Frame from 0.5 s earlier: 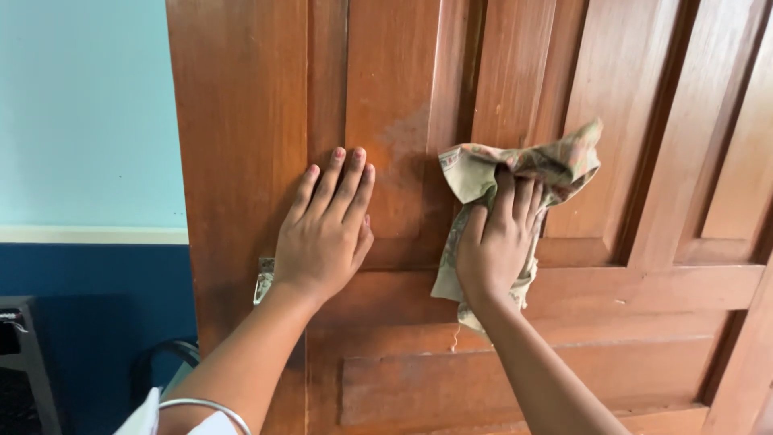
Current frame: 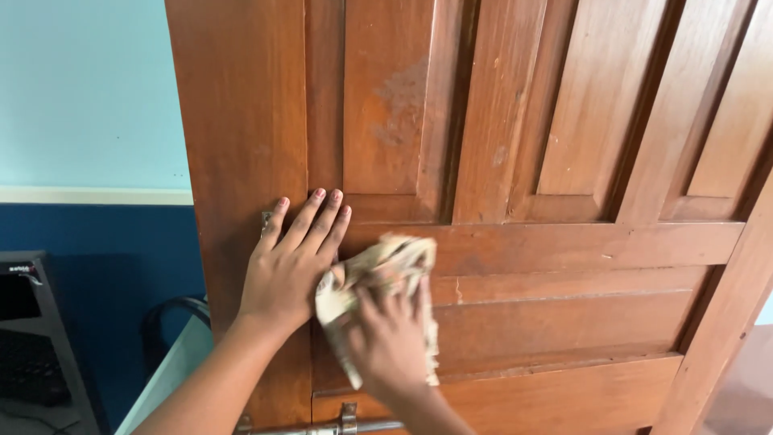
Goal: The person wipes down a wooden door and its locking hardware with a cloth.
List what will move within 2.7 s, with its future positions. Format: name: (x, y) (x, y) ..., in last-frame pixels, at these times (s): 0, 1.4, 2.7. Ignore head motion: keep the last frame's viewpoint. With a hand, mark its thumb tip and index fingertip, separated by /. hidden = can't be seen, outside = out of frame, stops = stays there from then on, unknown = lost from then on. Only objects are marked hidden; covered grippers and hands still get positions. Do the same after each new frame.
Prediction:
beige patterned cloth: (377, 296) (314, 274) (354, 298)
left hand: (340, 259)/(342, 201) (286, 242)/(299, 245) (299, 227)/(289, 256)
right hand: (362, 319)/(369, 277) (315, 241)/(317, 244) (365, 290)/(362, 249)

